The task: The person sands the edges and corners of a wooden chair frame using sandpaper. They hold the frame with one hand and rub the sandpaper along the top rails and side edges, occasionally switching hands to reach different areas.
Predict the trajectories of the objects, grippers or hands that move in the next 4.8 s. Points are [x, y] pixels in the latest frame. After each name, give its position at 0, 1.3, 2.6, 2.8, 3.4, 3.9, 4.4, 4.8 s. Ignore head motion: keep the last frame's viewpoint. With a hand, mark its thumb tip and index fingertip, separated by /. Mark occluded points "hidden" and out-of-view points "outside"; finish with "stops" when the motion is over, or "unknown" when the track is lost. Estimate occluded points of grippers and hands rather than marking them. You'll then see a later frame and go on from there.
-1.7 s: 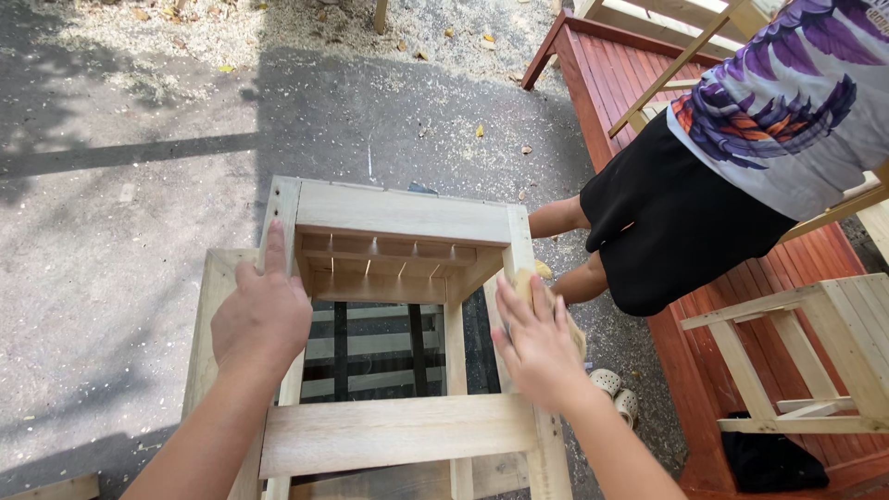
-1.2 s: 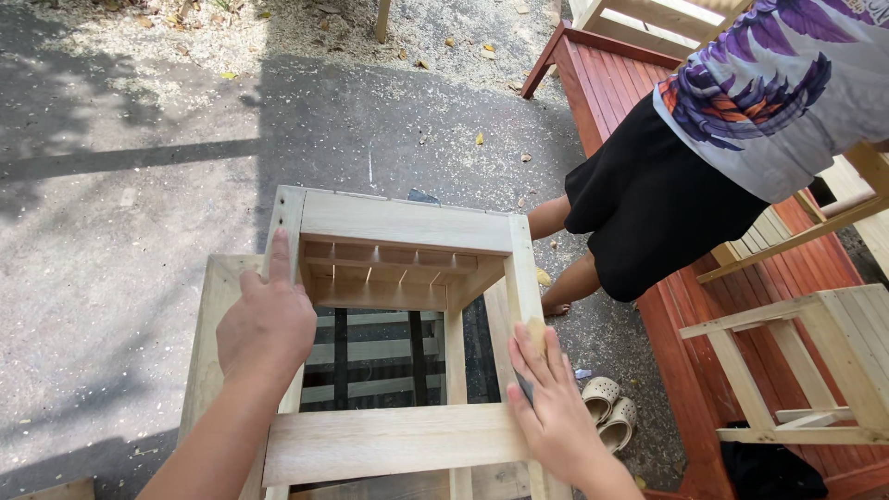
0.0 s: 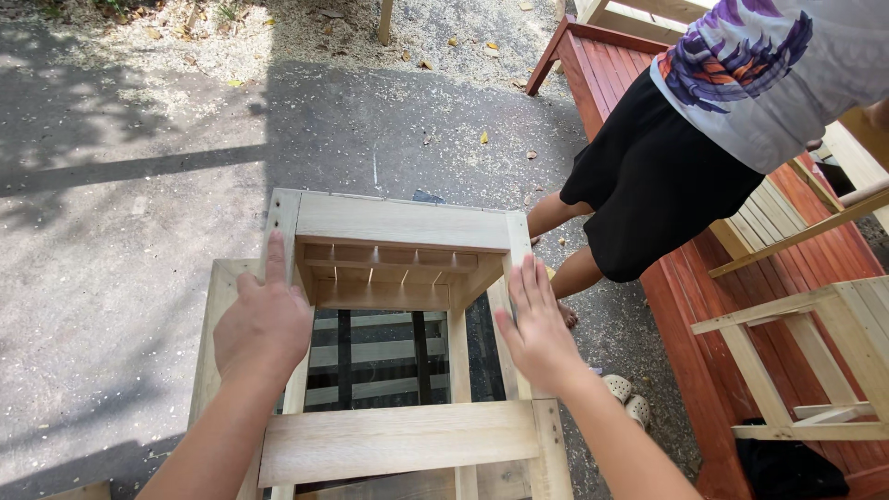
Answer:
sandpaper sheet, dark with tan backing: [536, 306] [583, 457] [579, 422] [588, 479] [569, 404] [569, 397] [568, 435] outside
left hand: [291, 287]/[270, 233] [300, 308]/[272, 258] [302, 439]/[207, 364] [314, 451]/[201, 360] [308, 457]/[188, 361] [299, 453]/[180, 358] [297, 454]/[173, 359] [290, 459]/[168, 361]
right hand: [497, 309]/[518, 261] [508, 449]/[531, 390] [516, 406]/[544, 348] [526, 483]/[547, 411] [520, 391]/[548, 331] [520, 387]/[548, 326] [528, 439]/[548, 367] outside/[573, 430]

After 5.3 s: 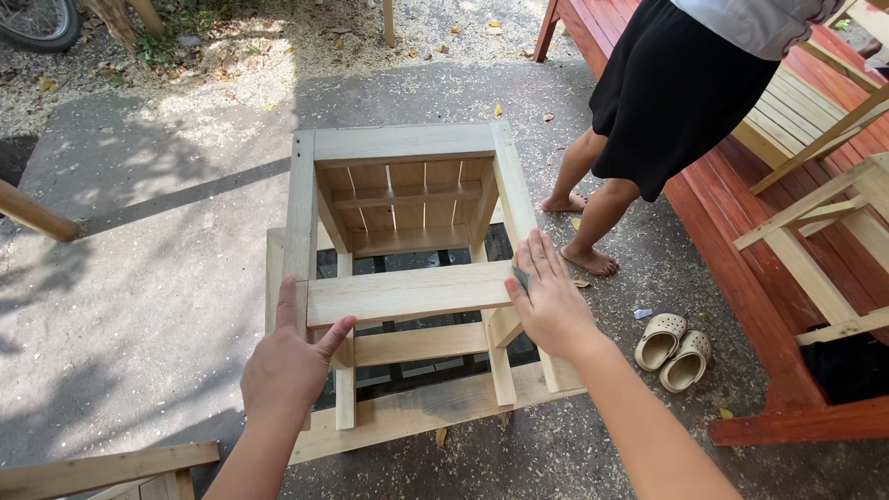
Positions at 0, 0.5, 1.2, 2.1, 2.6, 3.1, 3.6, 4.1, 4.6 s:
sandpaper sheet, dark with tan backing: [542, 282] [546, 271] [529, 220] [564, 330] [534, 247] [524, 200] [552, 293] [569, 318] [570, 302]
left hand: [357, 318]/[281, 280] [358, 319]/[279, 277] [358, 315]/[277, 276] [359, 313]/[279, 273] [355, 311]/[275, 269] [356, 310]/[273, 270] [358, 306]/[275, 264] stops
right hand: [508, 277]/[523, 237] [515, 267]/[529, 225] [498, 211]/[517, 176] [534, 354]/[541, 297] [495, 245]/[511, 204] [487, 187]/[508, 153] [519, 295]/[532, 248] [530, 342]/[536, 288] [514, 299]/[529, 248]

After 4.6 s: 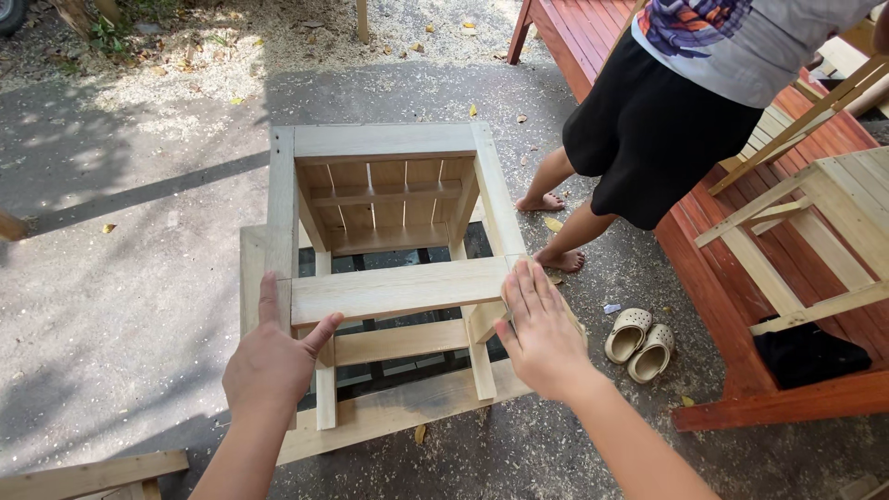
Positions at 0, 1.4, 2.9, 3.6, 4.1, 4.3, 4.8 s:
sandpaper sheet, dark with tan backing: [546, 312] [577, 360] [569, 364] [561, 334] [559, 354] [553, 325] [550, 331]
right hand: [494, 309]/[508, 261] [509, 366]/[522, 312] [512, 377]/[521, 326] [527, 353]/[526, 311] [525, 353]/[519, 307] stops

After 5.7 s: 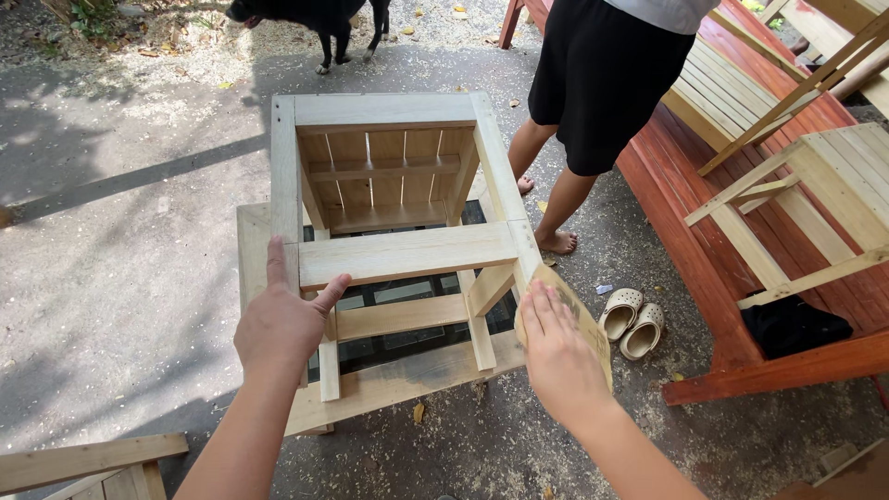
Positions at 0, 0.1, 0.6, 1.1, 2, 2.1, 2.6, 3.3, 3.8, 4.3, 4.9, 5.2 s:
sandpaper sheet, dark with tan backing: [565, 322] [572, 335] [563, 311] [559, 297] [539, 265] [541, 292] [557, 295] [529, 244] [535, 225] [539, 261] [553, 308] [518, 236]
right hand: [530, 331]/[527, 286] [528, 338]/[528, 293] [524, 330]/[524, 282] [524, 314]/[526, 275] [506, 275]/[528, 235] [506, 294]/[525, 249] [497, 285]/[518, 239] [498, 249]/[521, 212] [514, 215]/[521, 190] [503, 273]/[523, 230] [522, 318]/[539, 270] [492, 233]/[508, 196]

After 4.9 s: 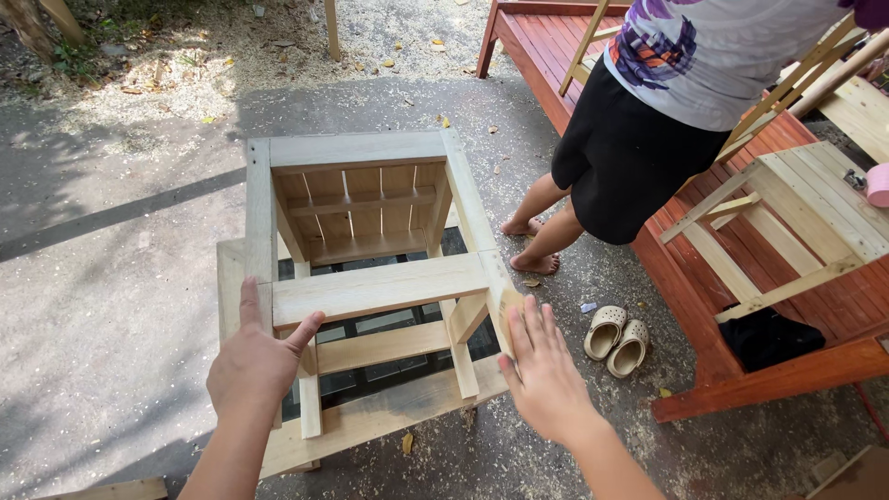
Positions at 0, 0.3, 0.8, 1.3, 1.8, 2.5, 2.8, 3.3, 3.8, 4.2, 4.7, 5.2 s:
sandpaper sheet, dark with tan backing: [528, 337] [493, 267] [485, 251] [478, 242] [504, 313] [492, 274] [500, 297] [461, 184] [457, 178] [490, 249] [485, 226] [482, 215]
left hand: [326, 315]/[242, 282] [326, 313]/[242, 281] [322, 314]/[238, 282] [321, 307]/[238, 277] [323, 307]/[239, 278] [324, 308]/[240, 273] [316, 309]/[247, 282] [301, 252]/[263, 214] [299, 235]/[254, 183] stops
right hand: [498, 349]/[514, 300] [467, 265]/[482, 229] [462, 251]/[477, 219] [453, 239]/[468, 205] [478, 323]/[489, 277] [463, 273]/[478, 234] [470, 301]/[483, 258] [434, 182]/[451, 150] [429, 174]/[441, 145] [463, 263]/[471, 220] [448, 227]/[461, 186] [453, 220]/[467, 179]

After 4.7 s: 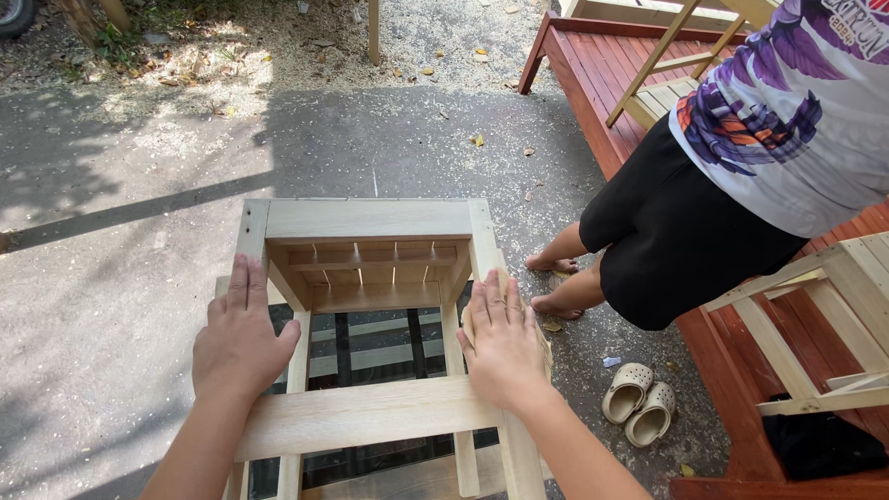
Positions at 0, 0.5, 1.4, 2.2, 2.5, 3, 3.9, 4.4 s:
sandpaper sheet, dark with tan backing: [503, 328] [502, 316] [480, 218] [487, 248] [492, 343] [422, 302] [462, 298] [467, 301]
left hand: [294, 321]/[252, 260] [297, 322]/[255, 263] [299, 320]/[256, 254] [299, 313]/[255, 253] [322, 315]/[297, 248] [421, 288]/[409, 278] [463, 285]/[486, 294] [466, 283]/[480, 283]
right hand: [461, 324]/[481, 275] [467, 317]/[489, 269] [458, 208]/[478, 182] [455, 239]/[478, 202] [447, 354]/[440, 322] [461, 247]/[435, 262] [504, 250]/[495, 237] [501, 251]/[489, 242]

